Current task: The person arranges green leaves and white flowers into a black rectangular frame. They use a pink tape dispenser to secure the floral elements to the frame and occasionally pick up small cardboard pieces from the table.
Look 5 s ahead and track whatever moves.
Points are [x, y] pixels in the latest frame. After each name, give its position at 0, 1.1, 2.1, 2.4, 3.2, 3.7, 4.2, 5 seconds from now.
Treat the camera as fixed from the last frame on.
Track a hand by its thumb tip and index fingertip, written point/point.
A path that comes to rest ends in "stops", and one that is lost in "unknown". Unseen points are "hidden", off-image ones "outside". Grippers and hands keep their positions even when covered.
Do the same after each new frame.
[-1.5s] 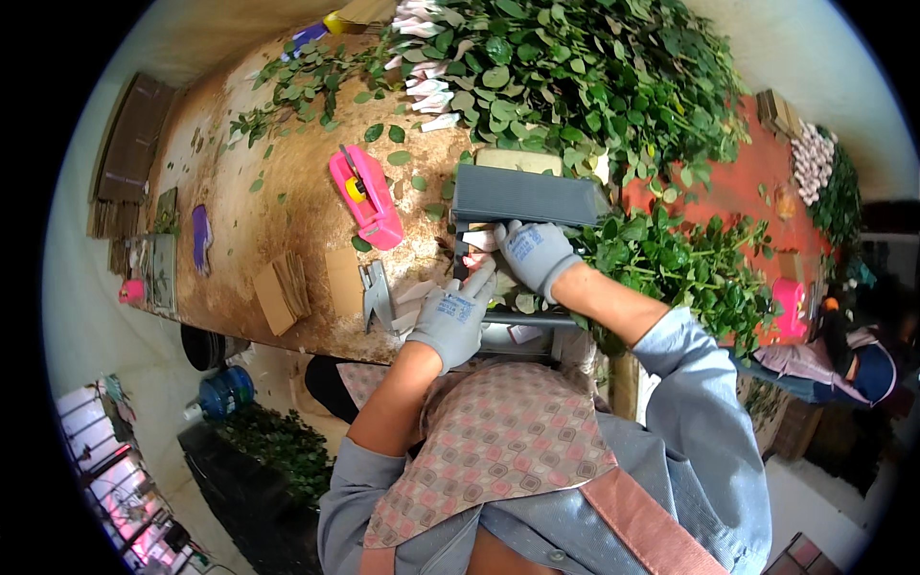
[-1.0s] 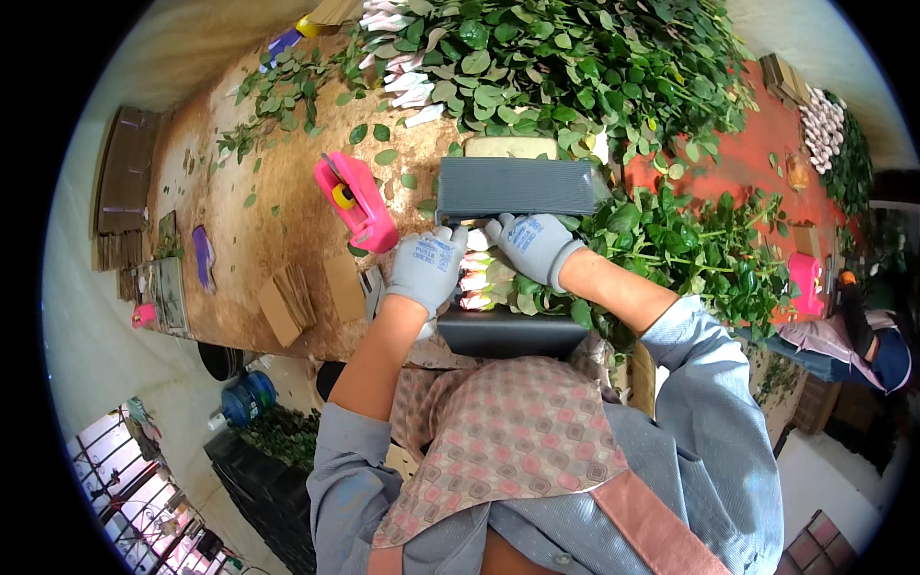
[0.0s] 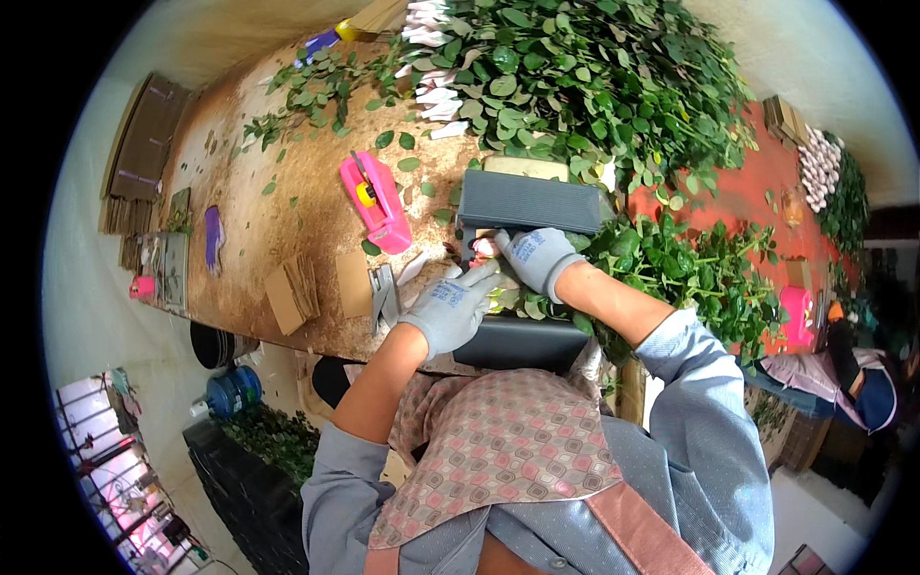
black corrugated wrapper: [526, 266] [523, 248] [524, 247] [527, 274] stops
pink rose with leafy stem: hidden [569, 45] [577, 80] [550, 152] [628, 239] [614, 253] [613, 248] [605, 248]
white bud sleeve: hidden hidden [412, 79] [297, 253] [495, 217] [474, 236] [485, 231] hidden
left hand: [482, 306]/[495, 279] [478, 309]/[497, 276] [480, 308]/[495, 277] [479, 300]/[495, 268] [485, 293]/[505, 257] [480, 295]/[495, 269] [464, 247]/[466, 233] [490, 291]/[500, 266]
right hand: [510, 253]/[510, 244] [578, 47]/[577, 41] [606, 80]/[600, 73] [571, 152]/[571, 140] [677, 268]/[670, 252] [511, 256]/[506, 241] [516, 242]/[509, 227] [517, 244]/[501, 226]

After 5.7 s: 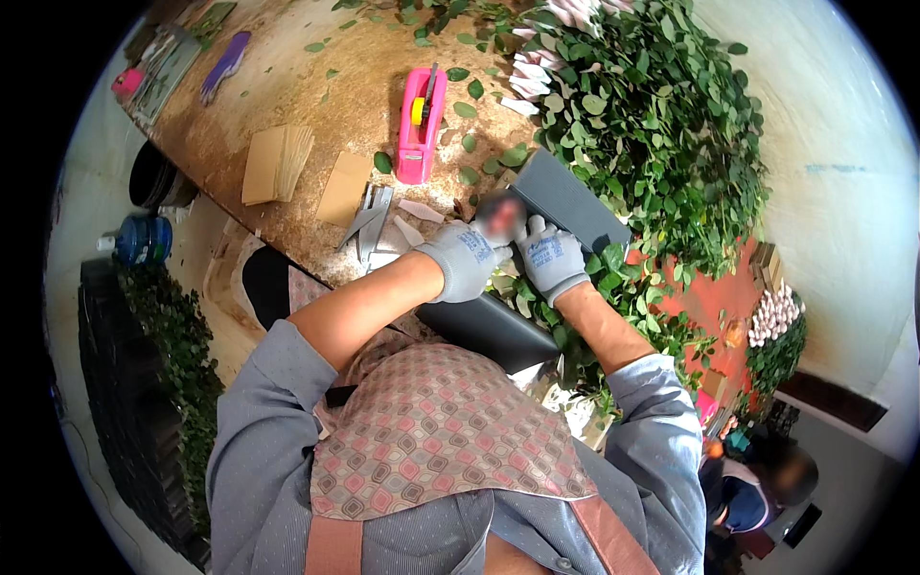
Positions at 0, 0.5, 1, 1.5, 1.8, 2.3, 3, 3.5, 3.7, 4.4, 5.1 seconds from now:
black corrugated wrapper: [526, 262] [526, 262] [526, 262] [526, 262] [514, 276] [537, 259] [540, 251] [526, 253] stops
white bud sleeve: [421, 211] [421, 211] [421, 211] [421, 211] [421, 211] [421, 211] [421, 211] [421, 211] [421, 211] [446, 220] [201, 287]
white bud sleeve: hidden hidden hidden hidden [449, 238] [449, 238] [449, 238] [449, 238] [449, 238] [453, 225] [201, 287]
bunch of white bud sleeves: [400, 241] [400, 241] [400, 241] [400, 241] [400, 241] [400, 241] [400, 241] [405, 245] [405, 238] [440, 229] [201, 289]
left hand: [479, 275]/[500, 251] [488, 244]/[510, 222] [486, 243]/[510, 226] [414, 246]/[422, 217] [419, 323]/[408, 272] [495, 282]/[512, 269] [487, 285]/[496, 267] [391, 277]/[398, 246] [392, 265]/[396, 255] [438, 241]/[442, 231] [211, 298]/[194, 286]
right hand: [529, 242]/[525, 218] [589, 286]/[599, 267] [599, 294]/[598, 285] [630, 302]/[639, 285] [548, 332]/[562, 297] [587, 273]/[591, 266] [519, 255]/[520, 218] stops

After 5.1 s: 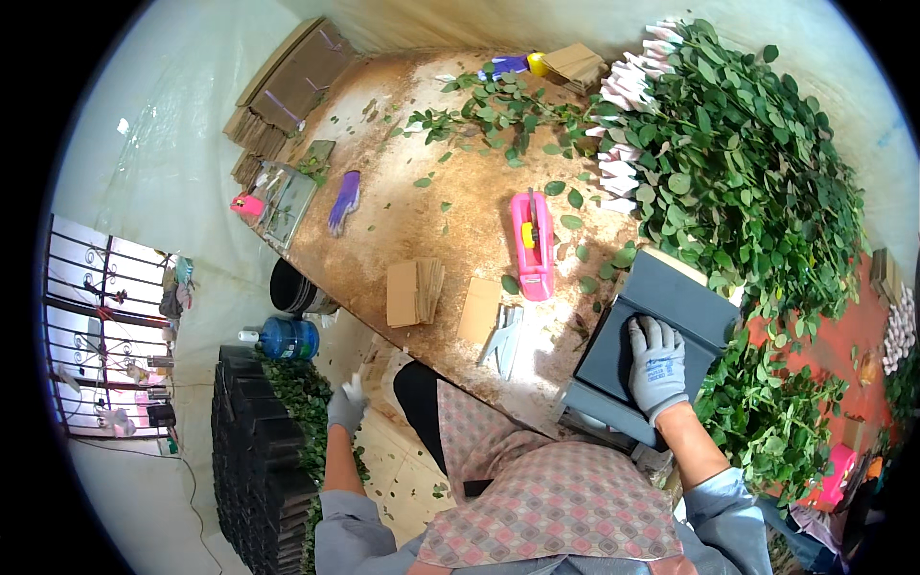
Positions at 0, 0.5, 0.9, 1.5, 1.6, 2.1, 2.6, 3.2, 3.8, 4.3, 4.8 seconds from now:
black corrugated wrapper: [651, 349] [654, 342] [653, 343] [654, 344] [653, 345] [655, 346] [652, 353] [655, 347] [651, 331] [652, 335] [633, 347]
small cardboard piece: [479, 310] [484, 301] [466, 301] [472, 315] [471, 315] [581, 361] [620, 350] [627, 352] [629, 354] [632, 353] [611, 355]
left hand: [364, 396]/[347, 385] [489, 316]/[460, 292] [469, 308]/[458, 305] [494, 337]/[452, 304] [492, 332]/[450, 302] [567, 367]/[579, 353] [613, 349]/[619, 347] [603, 407]/[612, 382] [591, 392]/[596, 356] [594, 402]/[609, 380] [571, 411]/[591, 391]
right hand: [639, 354]/[636, 320] [642, 353]/[637, 319] [644, 353]/[638, 321] [645, 353]/[639, 319] [644, 352]/[638, 320] [644, 351]/[640, 315] [633, 342]/[628, 351] [641, 344]/[648, 351] [631, 346]/[630, 334] [628, 354]/[630, 339] [754, 113]/[764, 94]

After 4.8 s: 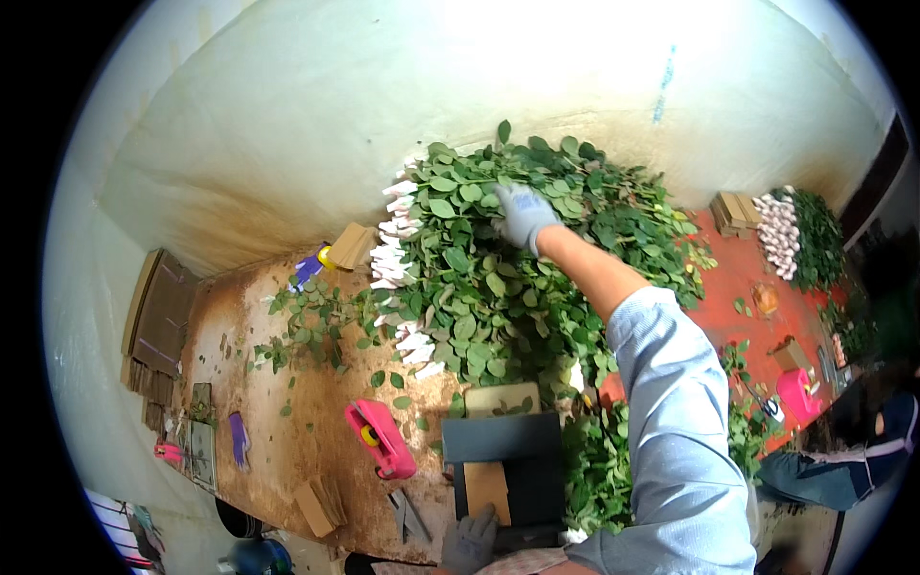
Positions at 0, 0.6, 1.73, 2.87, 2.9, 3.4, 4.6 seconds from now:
black corrugated wrapper: [506, 471] [512, 498] [504, 463] [509, 465] stops
small cardboard piece: [486, 492] [489, 516] [485, 488] [487, 492] [487, 492] [488, 492] [489, 485]
pink rose with leafy stem: hidden hidden hidden [520, 248] [514, 248] [550, 151] [607, 465]
white bud sleeve: hidden hidden hidden [407, 196] [401, 191] hidden [495, 457]
left hand: [487, 542]/[493, 521] [487, 553]/[492, 528] [491, 527]/[493, 513] stops
right hand: [495, 220]/[499, 192] [481, 213]/[494, 195] [558, 376]/[554, 365] [544, 267]/[564, 244] [541, 268]/[565, 251] [580, 206]/[577, 181] [631, 481]/[636, 467]

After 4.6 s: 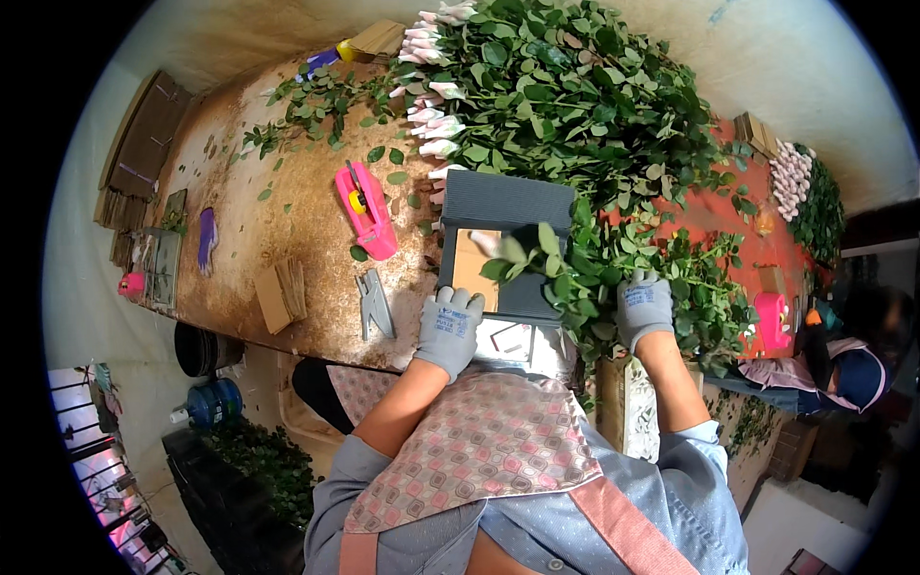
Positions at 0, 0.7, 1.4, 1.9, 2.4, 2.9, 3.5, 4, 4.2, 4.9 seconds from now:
pink rose with leafy stem: [604, 273] [579, 296] [577, 305] [582, 309] [583, 317] stops
pink rose with leafy stem: hidden hidden hidden hidden hidden hidden [577, 133] [572, 132] [578, 128] [602, 236]
white bud sleeve: [486, 243] [459, 290] [420, 302] [405, 287] [390, 272] stops
white bud sleeve: hidden hidden hidden hidden hidden hidden [447, 105] [438, 120] [434, 129] [450, 224]
left hand: [474, 322]/[478, 303] [472, 326]/[475, 314] [394, 298]/[390, 296] [466, 325]/[472, 309] stops
right hand: [620, 305]/[627, 291] [490, 294]/[486, 285] [492, 300]/[484, 295] [486, 299]/[482, 295] [493, 269]/[502, 250] [497, 264]/[502, 251] [566, 122]/[566, 115] [564, 135]/[560, 119] [571, 122]/[567, 109] [624, 249]/[605, 230]

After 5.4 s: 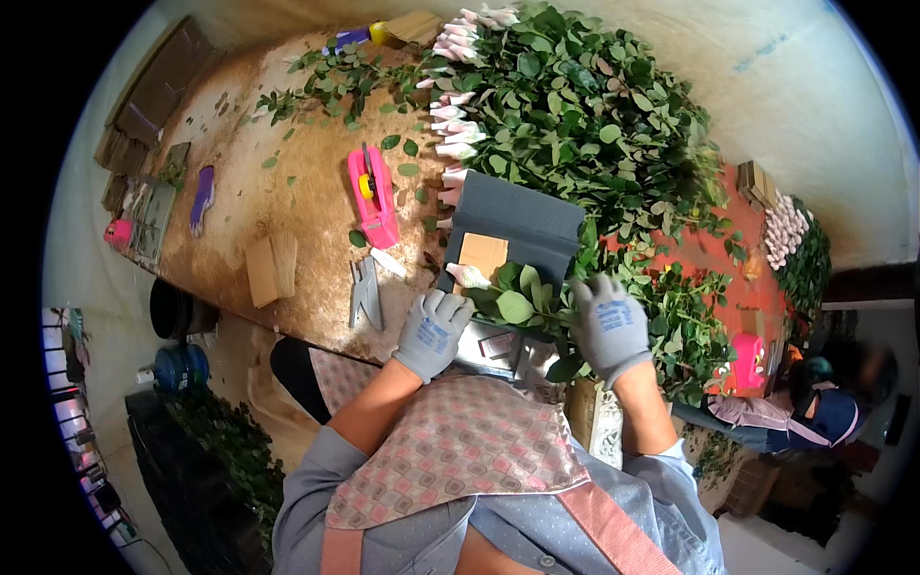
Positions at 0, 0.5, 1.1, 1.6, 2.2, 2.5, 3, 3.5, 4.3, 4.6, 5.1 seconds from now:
pink rose with leafy stem: hidden hidden hidden hidden hidden hidden hidden [632, 89] [663, 59] [716, 38] [604, 286]
white bud sleeve: [466, 275] [460, 291] [463, 293] [422, 277] [397, 286] stops
left hand: [460, 322]/[469, 308] [462, 322]/[470, 308] [437, 283]/[443, 282] [420, 301]/[426, 278] [454, 323]/[473, 308] [453, 325]/[468, 310] [458, 322]/[473, 309] [455, 322]/[469, 309] [459, 326]/[473, 311] stops
right hand: [583, 309]/[578, 287] [490, 296]/[486, 284] [496, 293]/[484, 276] [488, 290]/[480, 278] [480, 293]/[479, 287] [510, 195]/[510, 182] [566, 160]/[566, 152] [626, 97]/[634, 80] [701, 78]/[706, 66] [764, 105]/[768, 84] [699, 326]/[698, 313]

